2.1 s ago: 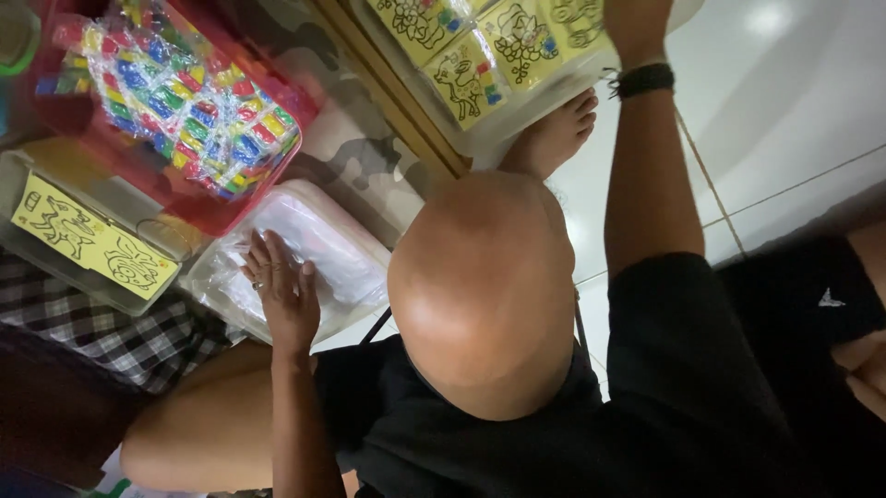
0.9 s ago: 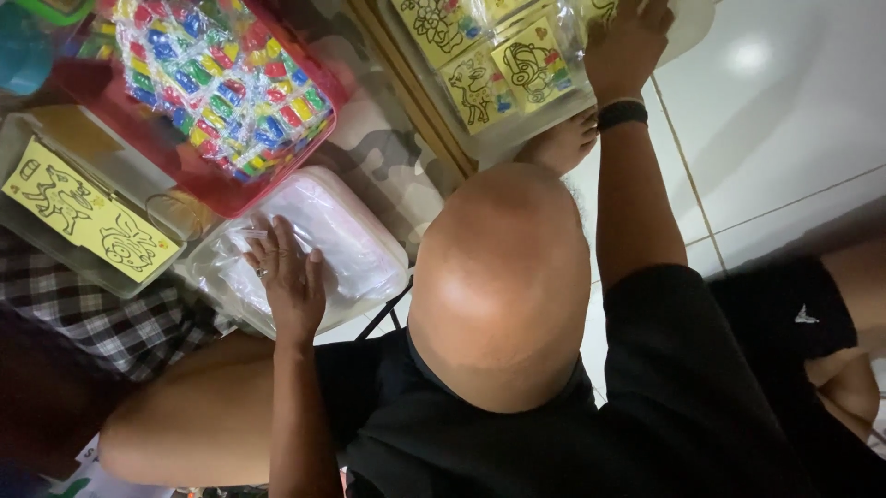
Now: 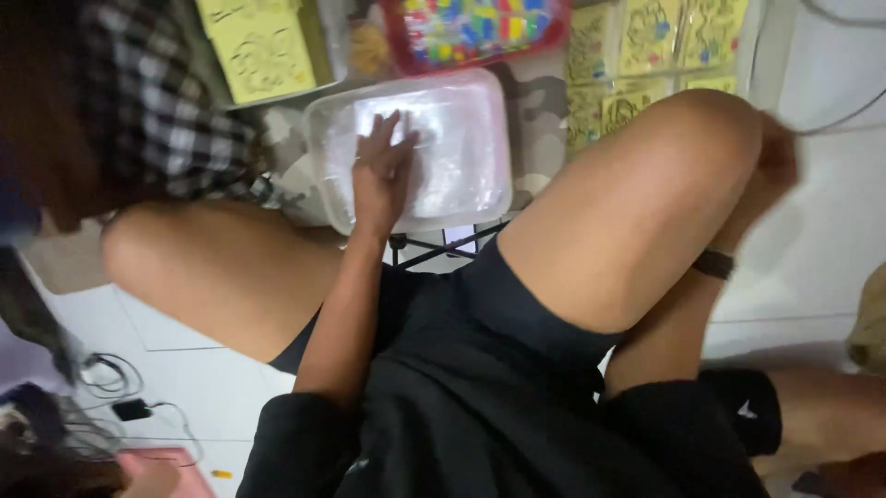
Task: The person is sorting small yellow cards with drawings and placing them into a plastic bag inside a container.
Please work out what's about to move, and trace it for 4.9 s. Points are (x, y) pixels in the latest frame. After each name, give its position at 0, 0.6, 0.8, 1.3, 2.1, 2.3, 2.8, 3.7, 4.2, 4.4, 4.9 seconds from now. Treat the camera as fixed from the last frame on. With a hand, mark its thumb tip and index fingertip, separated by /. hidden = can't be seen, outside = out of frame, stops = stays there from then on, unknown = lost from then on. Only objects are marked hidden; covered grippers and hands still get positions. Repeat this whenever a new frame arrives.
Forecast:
clear plastic bag: hidden (401, 155) (404, 144) (407, 130) (408, 137) (387, 138) (332, 129) (386, 112) (431, 158) (426, 161) (379, 117)
left hand: (413, 148)/(421, 136) (369, 170)/(364, 159) (375, 171)/(372, 161) (423, 176)/(418, 148) (380, 150)/(376, 141) (394, 141)/(365, 103) (338, 138)/(336, 126) (368, 127)/(324, 98) (436, 180)/(446, 165) (423, 175)/(434, 170) (383, 127)/(388, 120)
right hand: (757, 123)/(750, 126) (411, 161)/(439, 127) (424, 127)/(428, 117) (428, 106)/(425, 102) (407, 145)/(401, 119) (402, 129)/(404, 131) (413, 160)/(413, 158) (439, 81)/(442, 73) (422, 122)/(421, 118) (423, 131)/(423, 125) (409, 113)/(407, 71)

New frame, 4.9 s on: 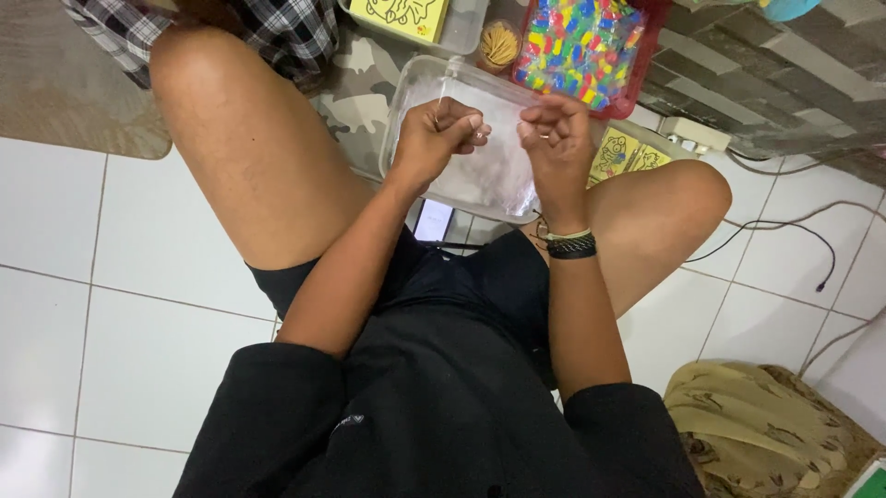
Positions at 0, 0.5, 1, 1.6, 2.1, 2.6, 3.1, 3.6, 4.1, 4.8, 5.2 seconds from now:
clear plastic bag: (485, 111) (492, 139) (501, 137) (517, 135) (489, 134) (491, 132) (496, 128) (507, 113) (488, 151) (490, 137) (467, 146)
yellow card with deer drawing: hidden hidden hidden hidden hidden hidden hidden hidden outside outside (612, 68)
left hand: (476, 120)/(478, 118) (487, 139)/(479, 142) (491, 143)/(483, 135) (521, 178)/(496, 94) (472, 127)/(482, 98) (477, 117)/(481, 100) (477, 118)/(479, 106) (503, 131)/(504, 119) (497, 158)/(499, 143) (479, 141)/(486, 124) (471, 129)/(472, 111)
right hand: (522, 122)/(546, 95) (493, 142)/(517, 94) (509, 139)/(509, 138) (543, 124)/(546, 131) (482, 140)/(475, 131) (507, 135)/(509, 138) (495, 140)/(514, 99) (554, 88)/(565, 63) outside outside (617, 103)/(636, 68)

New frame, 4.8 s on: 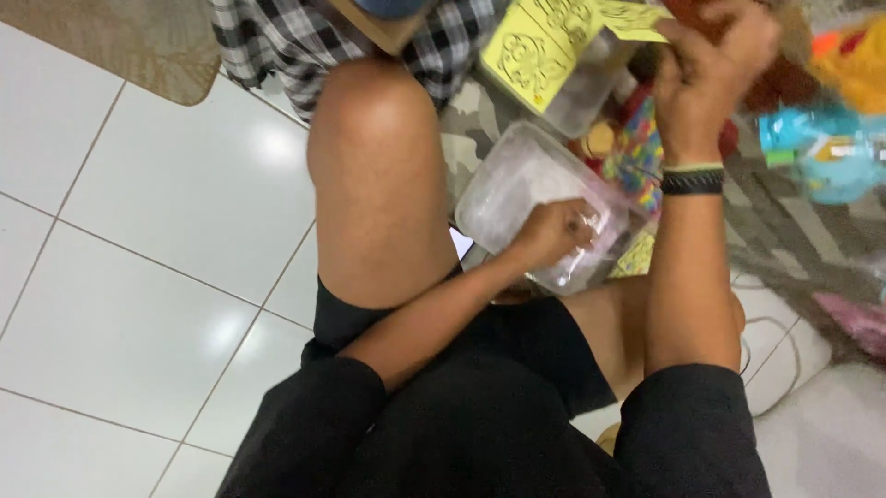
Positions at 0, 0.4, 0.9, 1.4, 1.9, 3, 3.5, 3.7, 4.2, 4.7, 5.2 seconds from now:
clear plastic bag: (595, 235) (576, 238) (573, 249) (579, 262) (579, 260) (592, 258) (586, 252) (577, 260) (576, 256) (598, 242) (597, 242)
yellow card with deer drawing: (634, 19) (725, 222) (684, 223) (691, 224) (667, 237) (607, 236) (588, 251) (573, 265) (570, 262) (593, 245) (587, 249)
left hand: (585, 236)/(593, 222) (586, 226)/(591, 211) (586, 246)/(587, 225) (593, 265)/(599, 243) (589, 260)/(593, 239) (587, 240)/(591, 228) (584, 243)/(584, 231) (585, 247)/(590, 229) (580, 241)/(586, 223) (583, 247)/(587, 238) (571, 246)/(570, 239)
right hand: (659, 46)/(658, 29) (714, 247)/(749, 233) (683, 241)/(767, 229) (688, 244)/(746, 228) (672, 250)/(715, 225) (624, 255)/(649, 229) (620, 257)/(630, 244) (601, 261)/(609, 254) (610, 251)/(620, 242) (629, 242)/(639, 233) (640, 240)/(644, 235)

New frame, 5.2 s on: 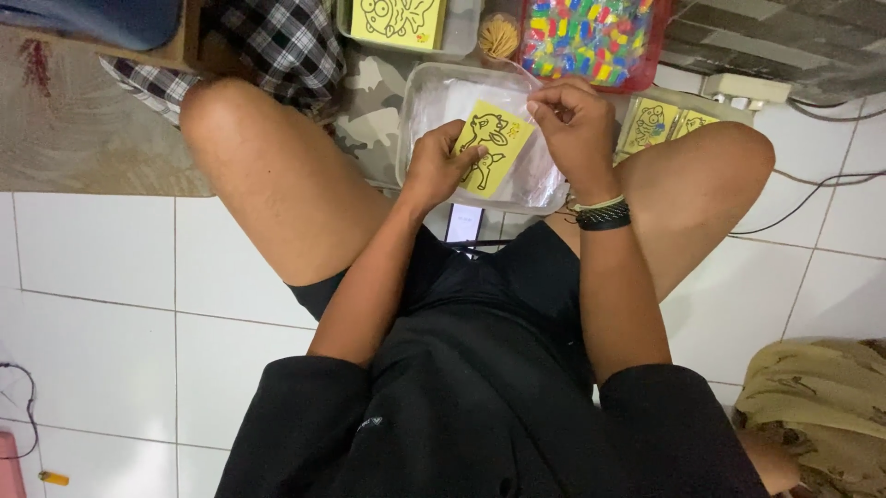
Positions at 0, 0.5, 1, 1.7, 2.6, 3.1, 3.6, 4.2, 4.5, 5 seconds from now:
clear plastic bag: (496, 136) (494, 127) (495, 113) (491, 108) (494, 120) stops
yellow card with deer drawing: (490, 148) (491, 132) (493, 117) (489, 114) (492, 126) stops
strip of colored packets: hidden hidden hidden hidden (533, 65) (516, 70) (518, 74) (504, 93) (501, 105) (499, 107)
left hand: (479, 153)/(477, 147) (483, 137)/(478, 135) (483, 124)/(474, 125) (479, 123)/(474, 118) (481, 133)/(475, 123) (484, 133)/(477, 132) (482, 131)/(478, 126) (485, 129)/(482, 125) (487, 130)/(482, 127) (484, 128)/(483, 117)
right hand: (532, 109)/(531, 101) outside (576, 48)/outside outside (531, 49)/(536, 47) (518, 75)/(521, 63) (515, 75)/(523, 65) (517, 68)/(520, 70) (509, 86)/(513, 80) (502, 99)/(509, 79)

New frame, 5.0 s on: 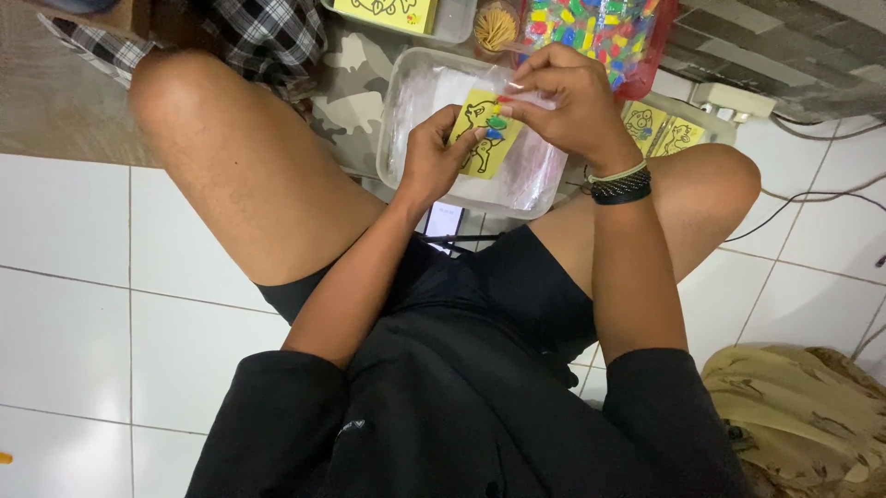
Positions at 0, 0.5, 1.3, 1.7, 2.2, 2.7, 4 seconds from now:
clear plastic bag: (491, 127) (491, 128) (499, 133) (496, 152) (489, 153) stops
yellow card with deer drawing: (487, 134) (487, 134) (498, 140) (496, 159) (489, 160) (489, 156) (489, 151)
strip of colored packets: (498, 119) (500, 120) (508, 132) (481, 180) (476, 171) (482, 163) (483, 167)
right hand: (502, 110)/(510, 90) (507, 99)/(520, 87) (544, 113)/(545, 114) (540, 126)/(541, 127) (519, 132)/(520, 133) (524, 120)/(522, 138) (517, 127)/(514, 112)

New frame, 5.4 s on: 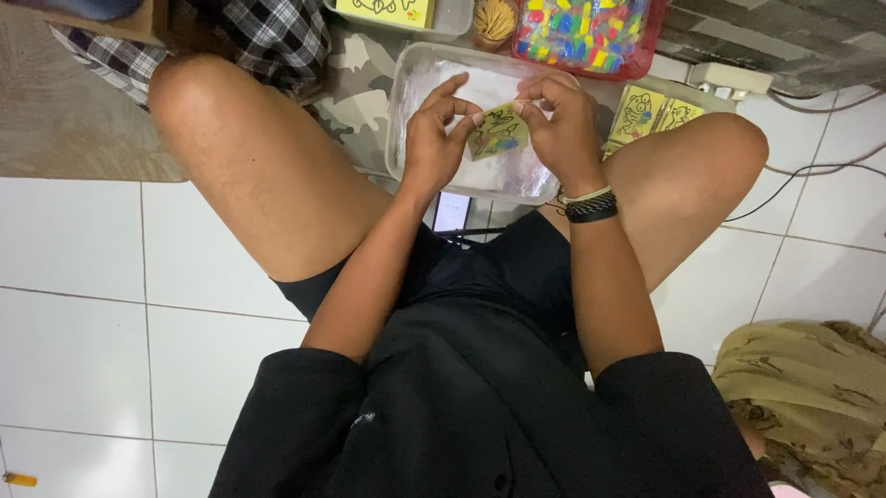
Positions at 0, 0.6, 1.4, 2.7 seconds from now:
left hand: (476, 122)/(477, 121) (476, 120)/(479, 116) (469, 113)/(473, 106) (468, 166)/(475, 120)

